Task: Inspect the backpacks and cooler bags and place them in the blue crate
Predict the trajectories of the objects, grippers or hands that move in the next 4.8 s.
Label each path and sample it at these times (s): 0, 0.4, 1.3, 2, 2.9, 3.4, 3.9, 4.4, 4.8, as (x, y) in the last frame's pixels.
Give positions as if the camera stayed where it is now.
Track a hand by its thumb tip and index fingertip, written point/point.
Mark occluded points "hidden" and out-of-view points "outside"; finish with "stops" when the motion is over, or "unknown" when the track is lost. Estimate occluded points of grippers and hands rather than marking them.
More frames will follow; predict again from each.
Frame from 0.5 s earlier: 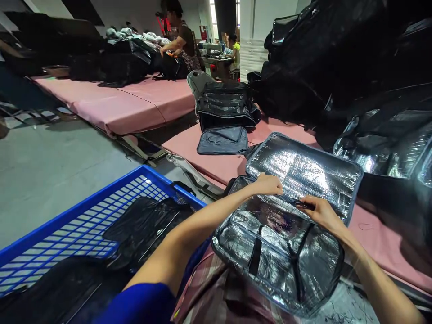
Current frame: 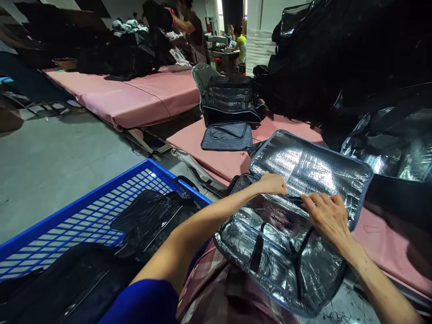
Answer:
small black thread snips: (298, 199) (296, 204) (295, 198) (314, 207) (307, 207) (310, 209) (298, 201) hidden hidden
left hand: (286, 192)/(281, 196) (287, 193)/(282, 196) (285, 191)/(279, 196) (294, 205)/(290, 202) (295, 205)/(293, 206) (282, 211)/(277, 206) (285, 202)/(284, 203) (286, 207)/(288, 208) (287, 210)/(286, 212)
right hand: (309, 202)/(303, 196) (303, 204)/(300, 201) (299, 198)/(298, 196) (306, 210)/(310, 215) (321, 211)/(312, 206) (322, 211)/(315, 205) (311, 205)/(304, 199) (313, 203)/(305, 197) (315, 209)/(305, 202)

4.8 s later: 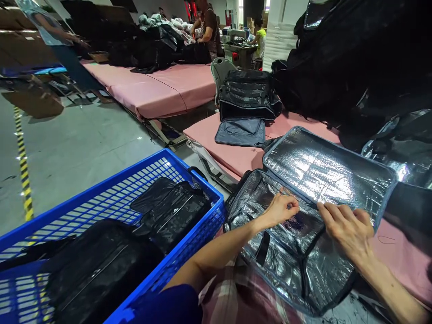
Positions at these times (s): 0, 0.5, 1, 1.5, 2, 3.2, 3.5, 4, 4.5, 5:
small black thread snips: hidden hidden hidden hidden (313, 220) (321, 218) (312, 212) (313, 214) (318, 211) (320, 222)
left hand: (299, 209)/(298, 212) (288, 206)/(286, 208) (293, 198)/(291, 200) (294, 198)/(292, 200) (296, 199)/(290, 198) (299, 199)/(298, 203) (299, 199)/(299, 203) (297, 195)/(296, 199) (299, 203)/(297, 206) (304, 210)/(299, 210)
right hand: (330, 212)/(320, 204) (324, 210)/(319, 205) (319, 201)/(312, 196) (313, 200)/(307, 196) (326, 226)/(313, 217) (318, 221)/(323, 212) (314, 215)/(315, 212) (314, 214)/(313, 213) (319, 213)/(319, 210) (327, 230)/(327, 224)

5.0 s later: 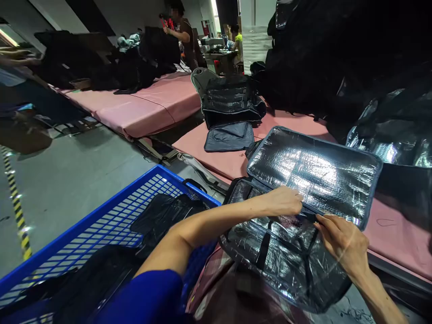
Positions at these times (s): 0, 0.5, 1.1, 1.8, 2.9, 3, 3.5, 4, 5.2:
small black thread snips: (311, 216) (312, 214) (310, 213) (312, 209) hidden hidden hidden (287, 195) (278, 190)
left hand: (294, 206)/(290, 207) (295, 204)/(291, 205) (293, 204)/(291, 205) (275, 195)/(274, 208) (282, 201)/(283, 202) (282, 202)/(284, 202) (273, 202)/(271, 203) (270, 184)/(270, 187) (270, 185)/(271, 187)
right hand: (318, 223)/(318, 217) (320, 220)/(320, 216) (317, 218)/(316, 216) (307, 212)/(308, 204) (306, 207)/(299, 201) (306, 207)/(294, 201) (300, 202)/(294, 198) (299, 198)/(293, 194) (281, 191)/(280, 186)

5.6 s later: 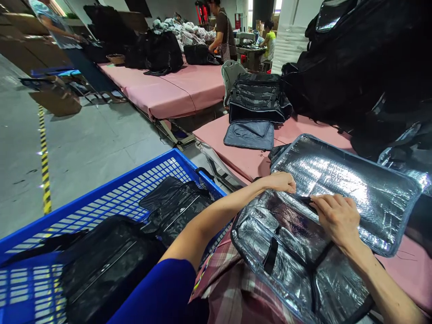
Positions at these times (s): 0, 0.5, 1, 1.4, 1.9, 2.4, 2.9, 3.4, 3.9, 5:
black cooler bag with silver foil lining: (320, 225) (321, 225) (320, 224) (322, 226) (325, 229) (325, 229) (325, 230) (323, 230) (322, 230) (321, 235)
small black thread snips: (306, 200) (301, 199) (309, 202) (311, 232) (313, 234) (312, 235) (310, 209) (306, 208) (305, 207) (338, 263)
left hand: (292, 192)/(292, 194) (293, 192)/(293, 194) (292, 194)/(291, 196) (279, 204)/(287, 203) (289, 196)/(289, 197) (286, 198)/(285, 199) (290, 198)/(288, 198) (289, 199)/(288, 198) (289, 198)/(289, 198) (284, 215)/(294, 216)
right hand: (312, 201)/(311, 198) (307, 199)/(306, 197) (314, 204)/(315, 199) (327, 231)/(315, 222) (328, 232)/(317, 223) (331, 234)/(317, 224) (308, 210)/(311, 204) (306, 208)/(305, 208) (307, 207)/(306, 209) (360, 268)/(341, 251)

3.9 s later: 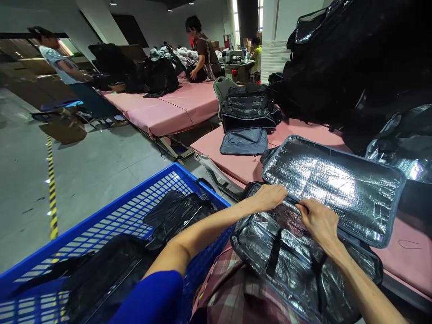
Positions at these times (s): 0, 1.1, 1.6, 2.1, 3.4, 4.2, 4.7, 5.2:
small black thread snips: (298, 204) (335, 256) (311, 211) (324, 203) (322, 206) (339, 218) (337, 223) (331, 219)
left hand: (282, 196)/(282, 197) (280, 214)/(290, 214) (293, 199)/(295, 195) (295, 201)/(295, 202) (297, 196)/(296, 198) (319, 213)/(309, 210) (320, 216)/(316, 220) (322, 216)/(319, 219)
right hand: (299, 204)/(300, 206) (357, 258)/(337, 243) (322, 211)/(312, 209) (314, 208)/(318, 215) (330, 210)/(327, 207) (336, 218)/(337, 222) (354, 228)/(345, 217) (356, 227)/(335, 218)

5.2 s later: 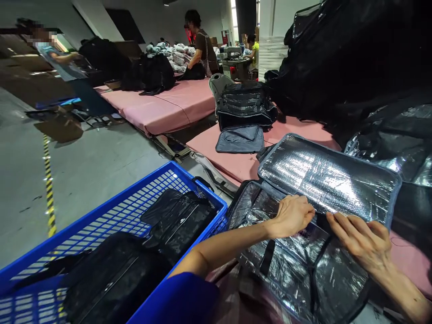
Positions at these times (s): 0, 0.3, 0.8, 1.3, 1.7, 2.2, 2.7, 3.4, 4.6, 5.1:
small black thread snips: (323, 217) (322, 217) (329, 218) (311, 232) (324, 216) (309, 210) (315, 215) (316, 214) (329, 222) (318, 215)
left hand: (314, 214)/(311, 217) (312, 213)/(310, 216) (311, 218)/(313, 218) (292, 201)/(291, 211) (292, 199)/(288, 213) (292, 200)/(289, 215) (292, 200)/(289, 215) (308, 216)/(307, 211) (306, 207)/(306, 211) (296, 220)/(294, 227)
right hand: (346, 225)/(326, 216) (350, 227)/(330, 216) (340, 222)/(337, 214) (324, 223)/(313, 220) (323, 224)/(322, 211) (318, 212)/(316, 208) (323, 219)/(320, 215) (323, 218)/(322, 211) (335, 226)/(333, 220) (325, 220)/(323, 213)

